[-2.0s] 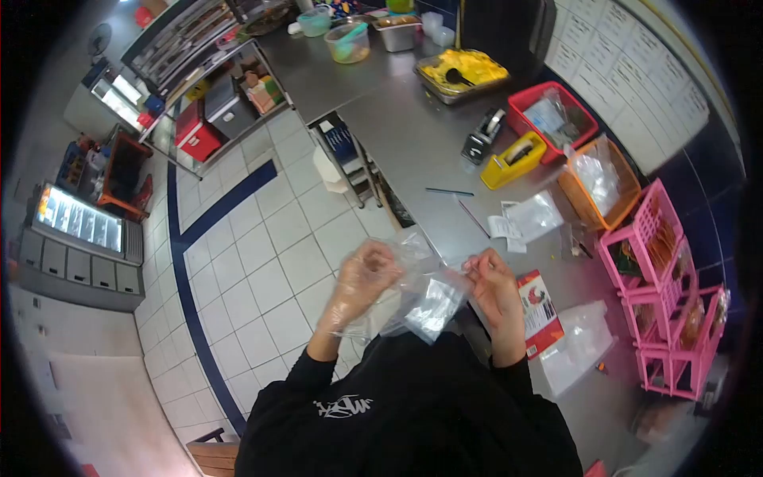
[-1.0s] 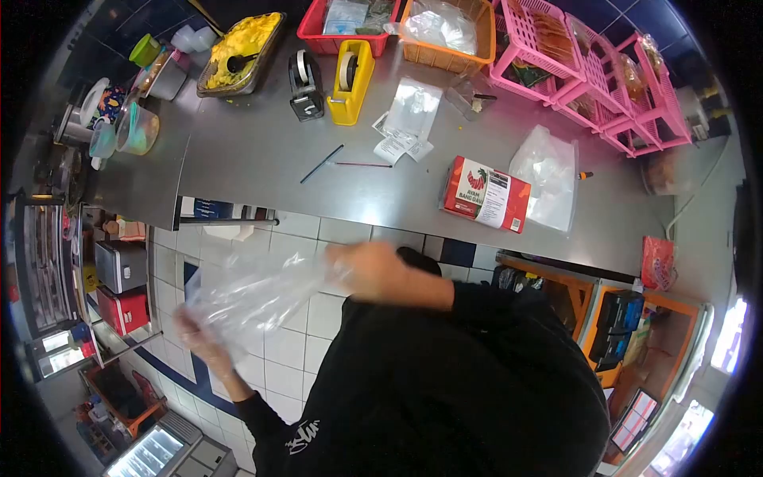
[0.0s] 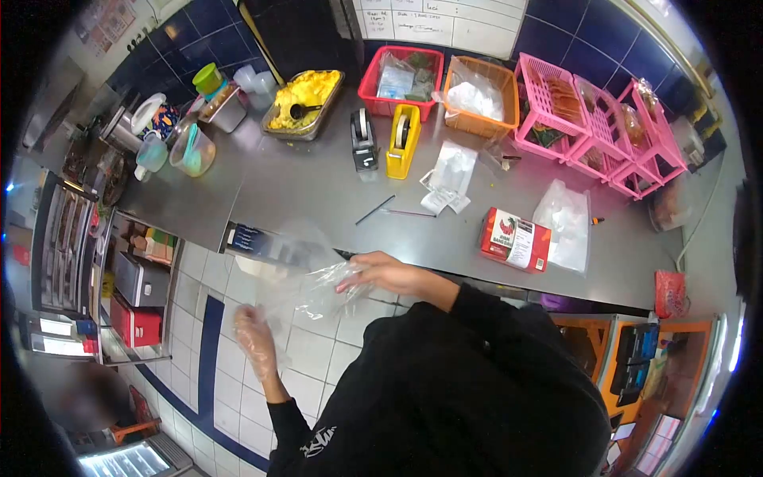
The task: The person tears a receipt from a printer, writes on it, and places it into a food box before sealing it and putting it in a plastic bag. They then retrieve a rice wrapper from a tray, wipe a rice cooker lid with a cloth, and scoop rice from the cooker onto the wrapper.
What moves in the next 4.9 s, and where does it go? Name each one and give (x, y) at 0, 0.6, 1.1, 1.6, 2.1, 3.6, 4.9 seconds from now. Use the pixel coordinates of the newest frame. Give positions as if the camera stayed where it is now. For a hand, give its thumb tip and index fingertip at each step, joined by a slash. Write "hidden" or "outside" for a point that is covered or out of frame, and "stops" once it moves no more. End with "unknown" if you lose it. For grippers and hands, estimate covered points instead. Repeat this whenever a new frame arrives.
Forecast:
clear plastic bag: (304, 281) (347, 249) (522, 204) (488, 194) (487, 206) (487, 216) (527, 189)
red food box: (515, 241) (511, 238) (574, 128) (490, 209) (499, 207) (487, 227) (510, 218)
left hand: (257, 313)/(252, 312) (315, 269)/(309, 237) (482, 190)/(481, 165) (453, 191)/(452, 163) (463, 222)/(450, 176) (451, 212)/(465, 172) (514, 170)/(507, 128)
right hand: (358, 270)/(344, 265) (498, 264)/(491, 212) (573, 155)/(575, 97) (498, 225)/(475, 192) (512, 193)/(482, 169) (487, 224)/(480, 216) (556, 197)/(545, 173)

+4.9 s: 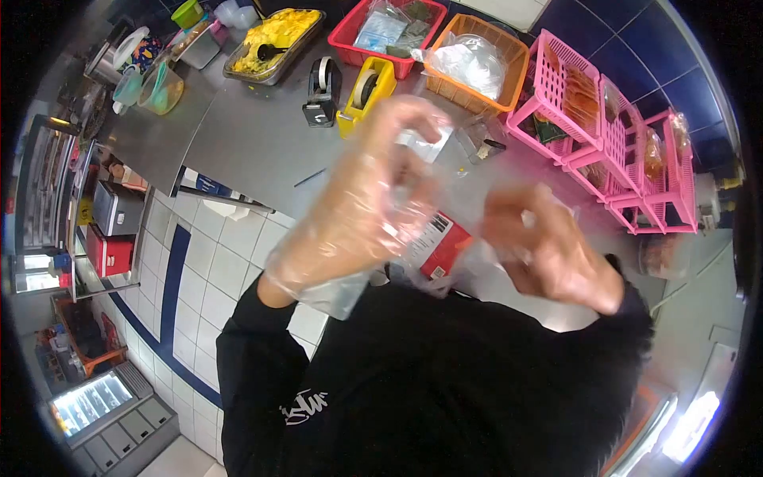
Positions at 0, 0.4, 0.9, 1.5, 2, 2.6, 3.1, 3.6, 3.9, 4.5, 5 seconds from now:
clear plastic bag: (447, 233) (432, 223) (419, 216) (440, 241) (455, 228) (456, 225) (455, 226) (452, 227) (453, 229) (438, 232) (419, 238)
red food box: (434, 246) (445, 246) (414, 189) (456, 238) (428, 207) (424, 203) (422, 205) (421, 204) (423, 202) (429, 199) (429, 206)
bundle of white twist ties: hidden hidden (485, 149) (485, 149) (485, 150) (488, 141) (496, 145) stops
single twist tie: hidden hidden hidden hidden hidden hidden hidden hidden hidden (481, 118) (480, 175)
left hand: (436, 198)/(439, 129) (432, 246)/(421, 181) (429, 218)/(419, 195) (435, 238)/(442, 219) (442, 219)/(444, 208) (437, 225)/(444, 213) (432, 224)/(438, 212) (429, 230)/(433, 219) stops
right hand: (501, 247)/(483, 218) (452, 218)/(445, 189) (437, 272)/(439, 220) (498, 178)/(505, 156) (484, 154)/(486, 149) (497, 149)/(498, 142) (512, 144)/(513, 142) (522, 135)/(527, 125) (483, 137)/(483, 135) (489, 124)/(490, 120) (489, 171)/(487, 171)

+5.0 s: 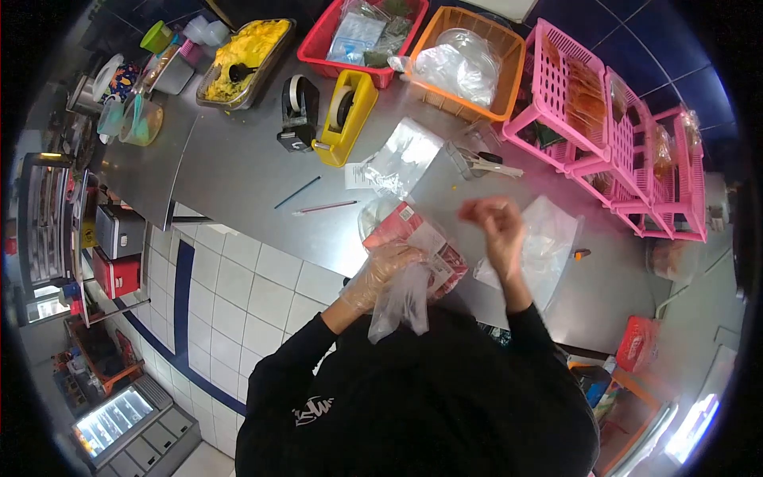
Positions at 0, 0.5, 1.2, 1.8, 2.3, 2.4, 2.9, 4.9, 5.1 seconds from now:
clear plastic bag: (405, 280) (428, 282) (378, 239) (370, 241) (385, 255) (385, 257) (401, 249) hidden hidden
red food box: (415, 246) (402, 241) (417, 234) (417, 234) (417, 234) (417, 234) (397, 232) hidden hidden
single twist tie: (470, 211) (429, 248) (416, 257) (418, 242) (430, 240) (427, 240) (435, 242) hidden hidden
left hand: (417, 276)/(424, 260) (428, 278)/(430, 261) (406, 251)/(410, 248) (405, 257)/(400, 252) (409, 268)/(408, 251) (411, 268)/(410, 252) (413, 265)/(415, 248) (188, 337)/(183, 331) (237, 385)/(238, 386)
right hand: (479, 207)/(478, 206) (430, 260)/(427, 247) (423, 258)/(424, 255) (421, 245)/(423, 243) (425, 240)/(428, 235) (428, 242)/(428, 238) (431, 239)/(434, 241) (304, 273)/(308, 266) (141, 338)/(145, 334)

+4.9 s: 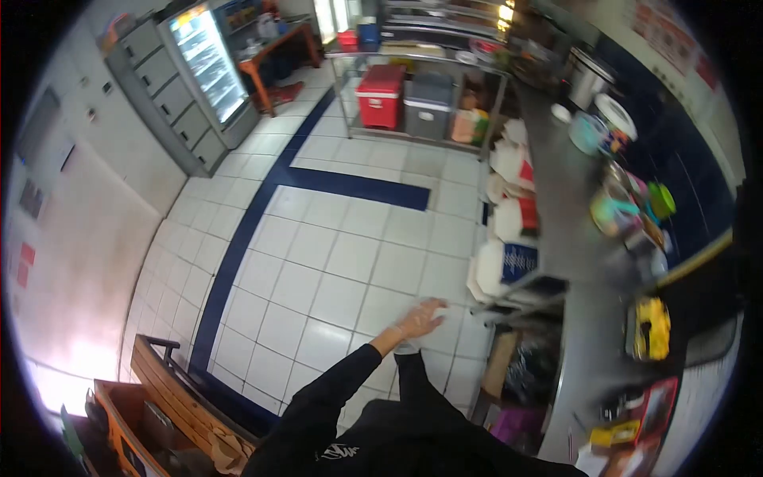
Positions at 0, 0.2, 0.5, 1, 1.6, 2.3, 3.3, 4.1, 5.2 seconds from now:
left hand: (440, 321)/(440, 308) (319, 323)/(312, 317) (254, 316)/(246, 319) (245, 204)/(241, 209) (250, 126)/(250, 132) (245, 50)/(243, 52) (229, 8)/(226, 6) stops
right hand: (484, 411)/(487, 409) (439, 244)/(432, 240) (226, 37)/(187, 58) (227, 42)/(218, 48) (261, 20)/(250, 24) (252, 13)/(249, 15) (230, 4)/(226, 6) stops

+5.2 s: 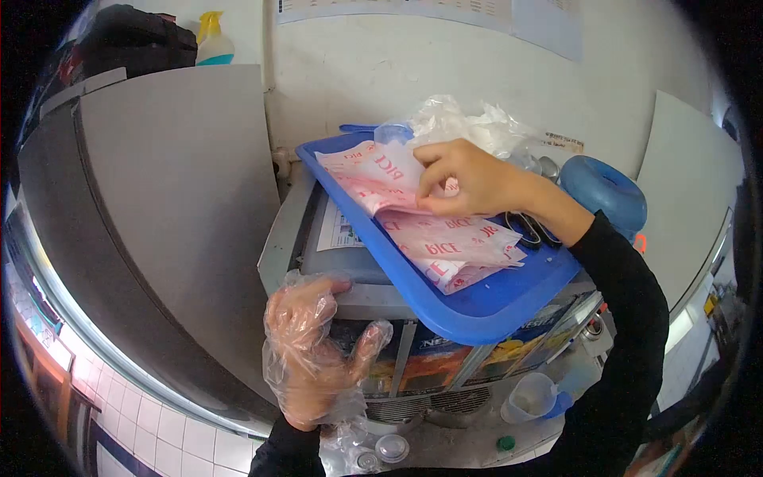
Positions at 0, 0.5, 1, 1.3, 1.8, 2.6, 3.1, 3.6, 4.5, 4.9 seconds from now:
pink printed rice wrapper: (384, 176) (421, 127) (542, 2) outside hidden hidden hidden hidden hidden hidden
left hand: (379, 324)/(338, 289) (389, 331)/(336, 289) (324, 460)/(283, 442) outside unknown
right hand: (427, 210)/(426, 201) (461, 106)/(463, 107) (656, 26)/(657, 20) outside unknown

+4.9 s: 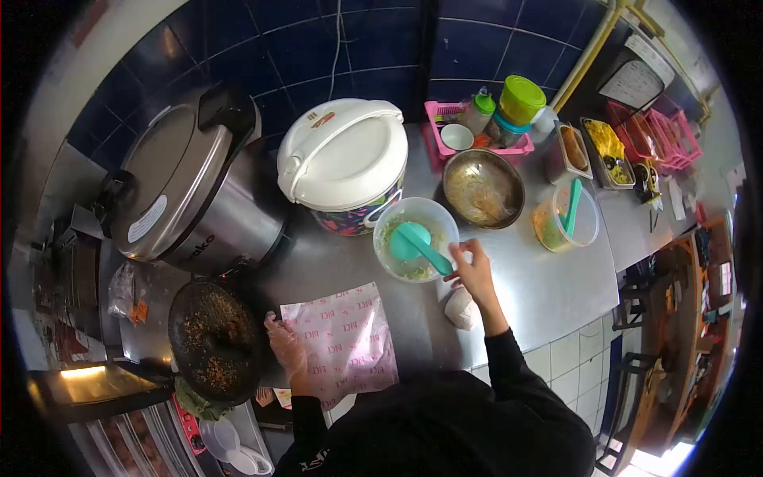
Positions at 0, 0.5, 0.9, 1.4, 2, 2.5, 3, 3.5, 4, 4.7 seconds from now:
pink printed rice wrapper: (342, 341) (362, 334) (370, 331) stops
plastic jug with teal rice scoop: (416, 240) (420, 234) (397, 261) stops
small white bowl: (457, 137) (457, 137) (457, 137) (457, 137) (457, 137) (457, 134) (491, 133) (438, 217) (274, 327) (274, 327)
large steel rice cooker lid: (176, 173) (176, 173) (176, 173) (176, 173) (176, 173) (176, 173) (176, 173) (176, 173) (176, 173) (157, 177)
left hand: (287, 320)/(273, 313) (311, 306)/(297, 299) (315, 309)/(297, 304) (314, 314)/(297, 313) (314, 316)/(298, 314) (312, 321)/(296, 317) (307, 322)/(293, 320) (308, 331)/(292, 324) (186, 374)/(175, 367) (171, 372)/(161, 366)
right hand: (456, 247)/(461, 248) (469, 245)/(479, 245) (457, 210)/(463, 203) (458, 101)/(478, 87) (462, 99)/(489, 81) (448, 145)/(452, 138) (485, 146)/(490, 143) (458, 244)/(453, 239) (202, 319)/(189, 300) (87, 177)/(73, 193)

